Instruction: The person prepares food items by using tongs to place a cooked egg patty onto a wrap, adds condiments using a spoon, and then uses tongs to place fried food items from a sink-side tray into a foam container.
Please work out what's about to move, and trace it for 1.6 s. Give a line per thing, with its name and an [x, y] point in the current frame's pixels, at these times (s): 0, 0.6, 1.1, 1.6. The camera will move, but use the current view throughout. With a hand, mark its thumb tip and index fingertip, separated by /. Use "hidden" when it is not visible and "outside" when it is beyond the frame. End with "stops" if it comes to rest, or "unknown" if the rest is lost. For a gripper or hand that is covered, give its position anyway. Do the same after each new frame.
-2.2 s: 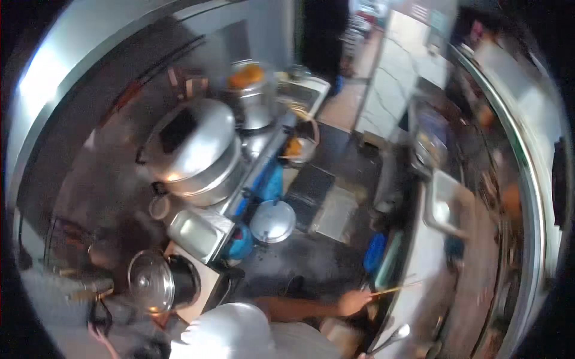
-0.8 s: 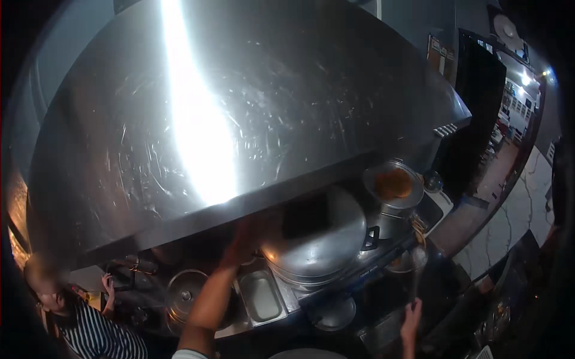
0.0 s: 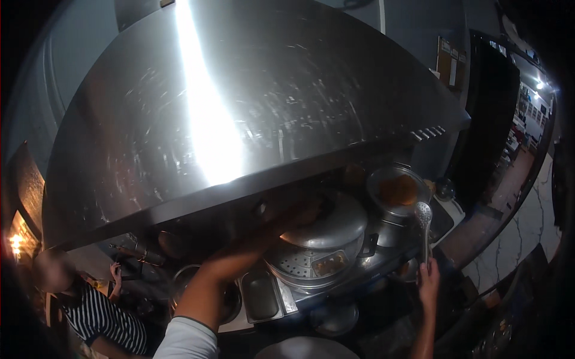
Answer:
metal tongs: [425, 235] [380, 233] [374, 240] [401, 223]
large domed steamer lid: [322, 220] [314, 224] [315, 231] [292, 222]
black pot-holder cloth: [314, 206] hidden hidden [268, 210]
left hand: [325, 206]/[328, 196] [257, 216]/[260, 206] [231, 225]/[234, 214] [230, 220]/[233, 209]
right hand: [424, 260]/[422, 258] [384, 245]/[390, 236] [381, 249]/[386, 238] [417, 237]/[421, 227]

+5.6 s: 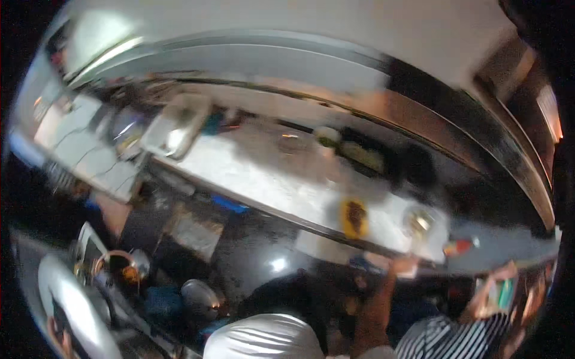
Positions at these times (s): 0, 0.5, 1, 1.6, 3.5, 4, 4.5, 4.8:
metal tongs: [414, 245] [318, 198] [269, 178] [208, 153] hidden hidden hidden hidden
large domed steamer lid: hidden [85, 322] outside outside [95, 328] stops
black pot-holder cloth: hidden [94, 348] hidden outside outside hidden hidden hidden
small rectangular metal pan: [419, 222] [300, 180] hidden hidden hidden [257, 133] stops
right hand: [415, 251]/[413, 250] [326, 217]/[329, 216] [266, 171]/[265, 161] [221, 169]/[227, 164] [182, 312]/[184, 310] [446, 165]/[453, 159] [507, 153]/[514, 151] [512, 163]/[518, 162]

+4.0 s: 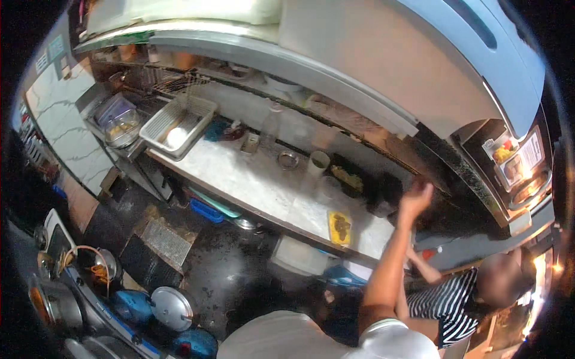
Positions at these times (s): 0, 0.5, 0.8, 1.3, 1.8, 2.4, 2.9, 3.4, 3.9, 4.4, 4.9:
clear rectangular sauce container: hidden hidden hidden hidden [437, 230] [306, 212] [304, 208] [304, 208] [306, 201] [295, 204] [297, 203]
rectangular blue-rimmed plastic lid: hidden hidden hidden hidden [448, 224] [306, 205] [304, 204] [304, 203] [307, 194] [248, 189] [257, 193]
yellow plastic spoon: hidden hidden hidden hidden hidden hidden [302, 205] [300, 202] [296, 199] stops
right hand: [418, 179]/[423, 175] [458, 176]/[463, 175] [462, 184]/[467, 183] [461, 196]/[467, 197] [437, 237]/[459, 242] [294, 222]/[326, 220] [324, 207]/[320, 213] [304, 223]/[301, 225] [314, 214]/[311, 216] [297, 196]/[299, 196] [300, 194]/[298, 192]

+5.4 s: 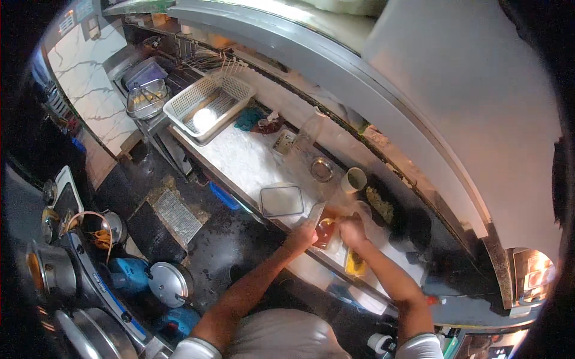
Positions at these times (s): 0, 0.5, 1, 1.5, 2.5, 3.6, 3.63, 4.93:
rectangular blue-rimmed plastic lid: [281, 200] [281, 200] [281, 200] [281, 200] [281, 200] [285, 205] [282, 205] [326, 224]
yellow plastic spoon: [330, 222] [327, 238] [322, 234] [331, 235] [371, 248] [339, 229] [336, 224] [336, 225]
left hand: [314, 232]/[313, 226] [315, 231]/[313, 226] [313, 229]/[311, 221] [308, 231]/[304, 227] [310, 242]/[308, 238] [267, 207]/[264, 206] [263, 208]/[261, 207] [334, 241]/[331, 210]
right hand: [339, 225]/[339, 221] [335, 236]/[334, 235] [328, 230]/[329, 232] [350, 235]/[348, 236] [386, 248]/[385, 250] [355, 229]/[357, 228] [351, 226]/[353, 224] [347, 219]/[347, 215]

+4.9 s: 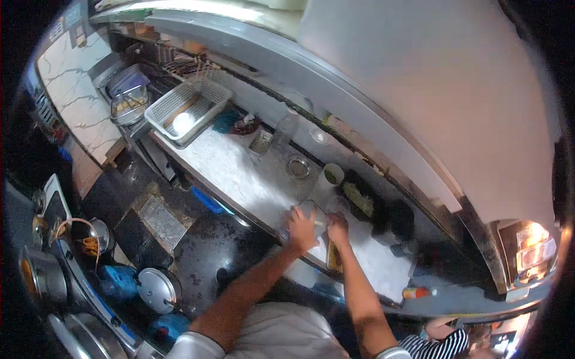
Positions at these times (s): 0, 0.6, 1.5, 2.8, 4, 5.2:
clear rectangular sauce container: [305, 224] [291, 207] [308, 223] stops
rectangular blue-rimmed plastic lid: [305, 221] [294, 203] [306, 215] stops
small round jar of dark sauce: [398, 250] [398, 250] [406, 257] [377, 265] [368, 265] [368, 265]
round clear jar lid: hidden hidden [409, 252] [376, 260] [288, 284] [276, 291]
small cream-colored spoon: hidden hidden hidden hidden [376, 256] [353, 236]
left hand: [316, 239]/[310, 207] [302, 222]/[311, 188] [367, 292]/[364, 285] [377, 261]/[366, 261] [275, 266]/[298, 265] [259, 276]/[282, 272]
right hand: [328, 217]/[328, 213] [368, 262]/[371, 261] [393, 259]/[397, 252] [384, 263]/[380, 268] [384, 251]/[383, 253] [366, 232]/[365, 229]

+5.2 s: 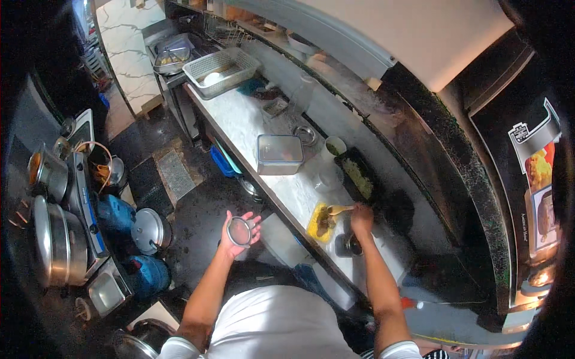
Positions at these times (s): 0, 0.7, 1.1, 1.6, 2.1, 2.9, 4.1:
round clear jar lid: [239, 231] [249, 229] [250, 230] [252, 229] [246, 229] [254, 227] [255, 225]
small cream-colored spoon: [340, 210] [365, 239] [358, 241] [367, 242] [335, 224] [370, 229] [364, 236]
left hand: [228, 209]/[251, 212] [234, 207]/[256, 209] [239, 208]/[258, 209] [241, 208]/[261, 208] [232, 207]/[253, 206] [247, 211]/[259, 204] [252, 209]/[262, 203]
right hand: [354, 209]/[354, 206] [384, 234]/[382, 235] [367, 235]/[366, 236] [384, 238]/[381, 239] [353, 215]/[352, 215] [387, 228]/[385, 228] [381, 228]/[376, 232]

